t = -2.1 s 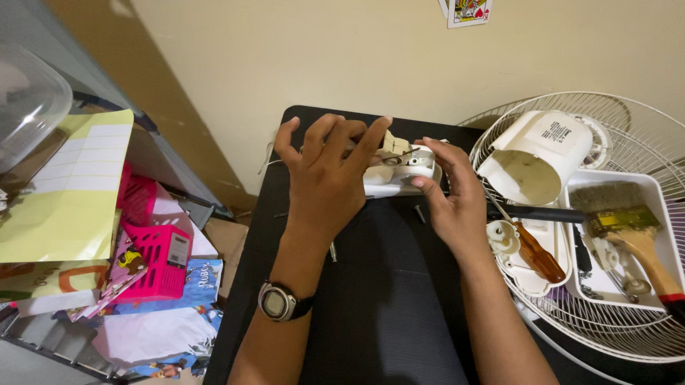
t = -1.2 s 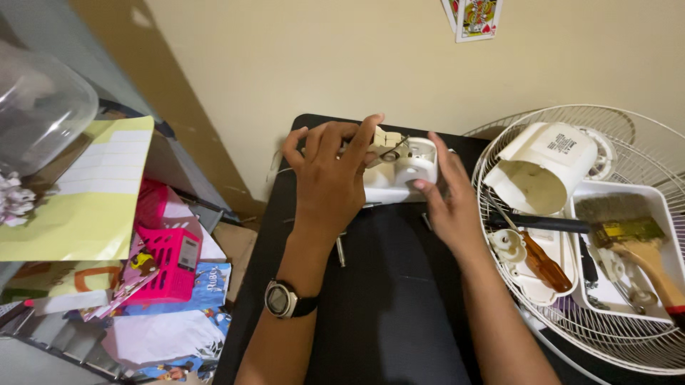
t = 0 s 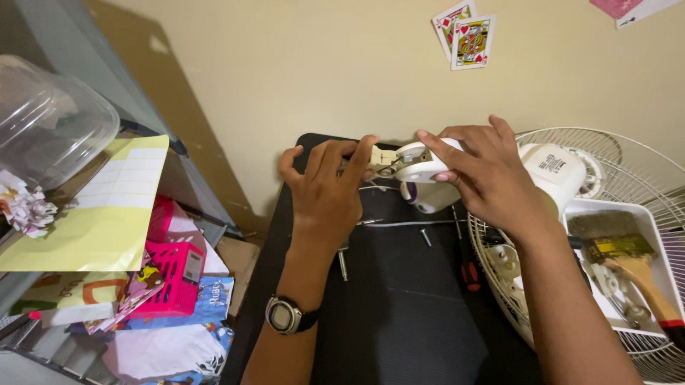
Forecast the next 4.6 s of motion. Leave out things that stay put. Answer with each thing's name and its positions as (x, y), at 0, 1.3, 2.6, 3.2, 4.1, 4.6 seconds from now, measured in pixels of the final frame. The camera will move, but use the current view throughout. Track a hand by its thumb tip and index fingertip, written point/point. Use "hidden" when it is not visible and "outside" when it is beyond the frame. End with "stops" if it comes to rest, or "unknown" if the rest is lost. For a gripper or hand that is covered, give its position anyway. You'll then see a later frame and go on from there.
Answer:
white plastic fan base housing: (437, 180) (446, 168) (449, 177) (445, 172) (441, 181) (438, 176)
beige plastic fan neck joint: (381, 159) (375, 171) (379, 179) (376, 175) (379, 175) (394, 190)
left hand: (357, 161)/(372, 137) (376, 175)/(368, 162) (376, 175)/(373, 166) (380, 178)/(369, 165) (382, 182)/(375, 160) (395, 194)/(390, 176)
right hand: (436, 174)/(417, 135) (431, 184)/(409, 147) (431, 192)/(408, 161) (433, 197)/(429, 163) (443, 195)/(438, 160) (446, 206)/(447, 171)

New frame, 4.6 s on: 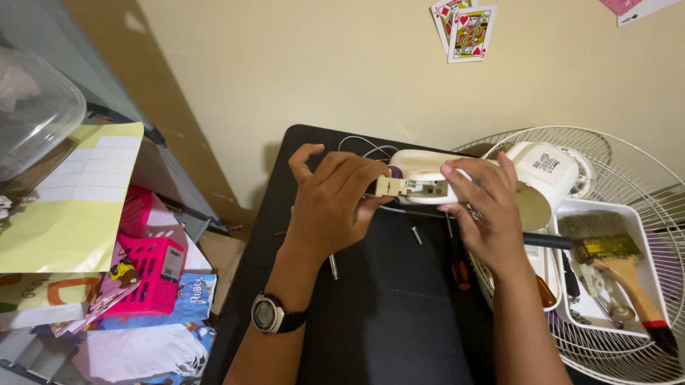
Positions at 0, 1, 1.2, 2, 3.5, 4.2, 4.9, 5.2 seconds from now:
white plastic fan base housing: (433, 174) (451, 176) (450, 176) (450, 178) (436, 181) (436, 169) (444, 157) (429, 170)
beige plastic fan neck joint: (389, 187) (412, 197) (413, 197) (412, 194) (416, 191) (406, 209) (407, 204) (408, 201)
left hand: (390, 192)/(385, 173) (408, 206)/(407, 183) (409, 207)/(410, 180) (398, 196)/(406, 175) (413, 197)/(426, 161) (394, 204)/(410, 197) (397, 207)/(409, 207) (401, 208)/(412, 176)
right hand: (441, 205)/(443, 169) (435, 214)/(442, 180) (436, 214)/(442, 181) (436, 211)/(452, 175) (433, 209)/(451, 172) (429, 214)/(425, 192) (431, 212)/(426, 195) (429, 214)/(428, 179)

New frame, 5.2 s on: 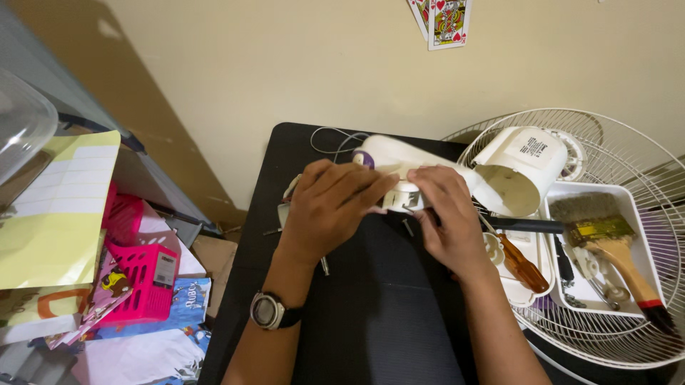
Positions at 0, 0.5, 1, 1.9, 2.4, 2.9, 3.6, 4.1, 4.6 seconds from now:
white plastic fan base housing: (412, 166) (411, 188) (406, 194) (427, 209) (430, 212) (446, 218) (450, 240) (435, 265) (409, 286)
beige plastic fan neck joint: (392, 199) (393, 179) (397, 153) (405, 141) (411, 144) (424, 139) (428, 147) (423, 176) (399, 194)
left hand: (385, 206)/(393, 174) (390, 186)/(394, 150) (388, 177)/(382, 142) (386, 188)/(390, 139) (392, 180)/(399, 139) (399, 169)/(414, 130) (405, 168)/(433, 128) (390, 194)/(429, 157) (357, 216)/(405, 179)
right hand: (417, 210)/(412, 175) (409, 206)/(406, 160) (413, 189)/(424, 142) (429, 177)/(435, 129) (431, 184)/(436, 133) (444, 178)/(452, 125) (457, 171)/(458, 130) (450, 198)/(446, 162) (424, 217)/(416, 184)

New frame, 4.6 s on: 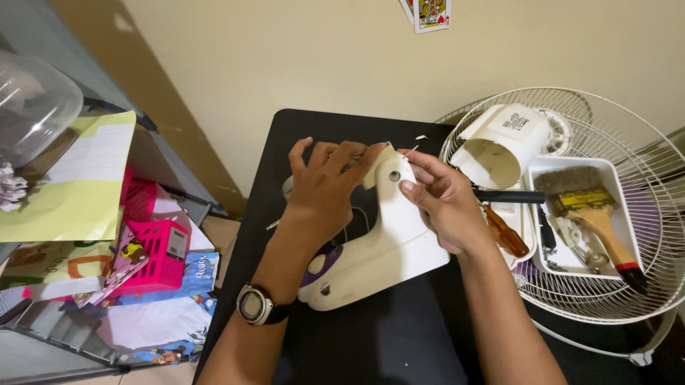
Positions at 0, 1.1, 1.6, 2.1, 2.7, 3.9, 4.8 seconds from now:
white plastic fan base housing: (387, 246) (371, 254) (372, 248) (370, 244) (372, 246) (378, 239) (357, 256)
beige plastic fan neck joint: (377, 160) (371, 173) (378, 165) (376, 169) (371, 173) (377, 180) (379, 195)
left hand: (340, 183)/(381, 145) (350, 184)/(373, 159) (377, 192)/(377, 157) (378, 194)/(376, 157) (364, 194)/(364, 165) (388, 244)/(383, 214) (393, 233)/(395, 207)
right hand: (401, 183)/(396, 153) (392, 191)/(388, 170) (394, 191)/(391, 169) (399, 189)/(391, 174) (420, 222)/(413, 202) (422, 240)/(415, 222) (420, 236)/(423, 220)

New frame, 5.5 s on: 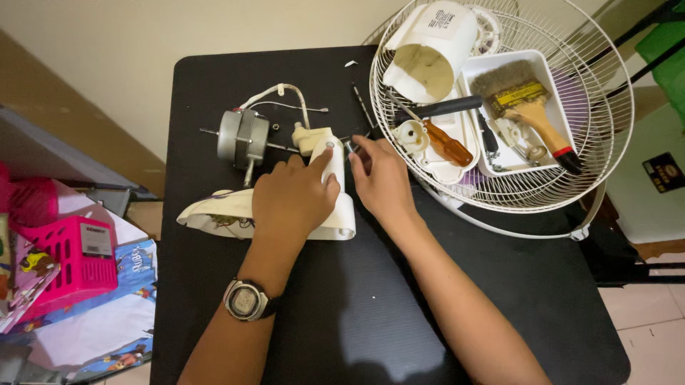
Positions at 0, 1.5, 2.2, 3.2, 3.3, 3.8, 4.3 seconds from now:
silver bolt: (350, 148) (324, 125) (329, 129) (370, 102) (387, 107) (528, 135) (577, 144)
small metal nut: (275, 126) hidden hidden (316, 126) (329, 126) hidden hidden
left hand: (330, 178)/(327, 148) (274, 136)/(275, 129) (280, 132)/(279, 121) (311, 131)/(312, 129) (326, 134)/(325, 131) (455, 151)/(452, 143) (510, 139)/(509, 144)
right hand: (353, 160)/(354, 140) (323, 126)/(329, 127) (327, 130)/(331, 131) (375, 101)/(370, 99) (391, 108)/(388, 103) (535, 138)/(531, 130) (586, 147)/(588, 137)

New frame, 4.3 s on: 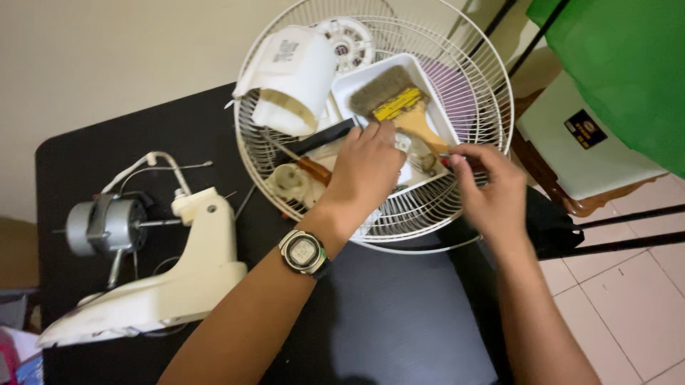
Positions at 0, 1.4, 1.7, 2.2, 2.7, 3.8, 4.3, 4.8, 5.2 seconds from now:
white plastic fan base housing: (180, 283) (198, 283) (195, 289) (200, 284) (208, 282) (124, 278) (116, 284) (126, 273) (98, 265)
beige plastic fan neck joint: (193, 204) (202, 202) (198, 205) (213, 207) (221, 203) (146, 174) (140, 178) (125, 172) (111, 153)
silver bolt: (448, 156) (269, 201) (221, 207) (224, 214) (236, 211) (201, 184) hidden hidden hidden
left hand: (392, 162)/(394, 166) (214, 230)/(201, 210) (215, 235)/(196, 214) (225, 238)/(204, 196) (221, 223)/(208, 204) (154, 190)/(128, 169) (138, 193)/(123, 174) (118, 184)/(101, 166) (97, 180)/(66, 158)
right hand: (456, 157)/(455, 148) (271, 208)/(271, 191) (226, 213)/(223, 199) (231, 217)/(227, 207) (240, 215)/(240, 209) (207, 191)/(201, 179) (213, 179)/(203, 176) (176, 193)/(184, 143) (177, 185)/(181, 125)

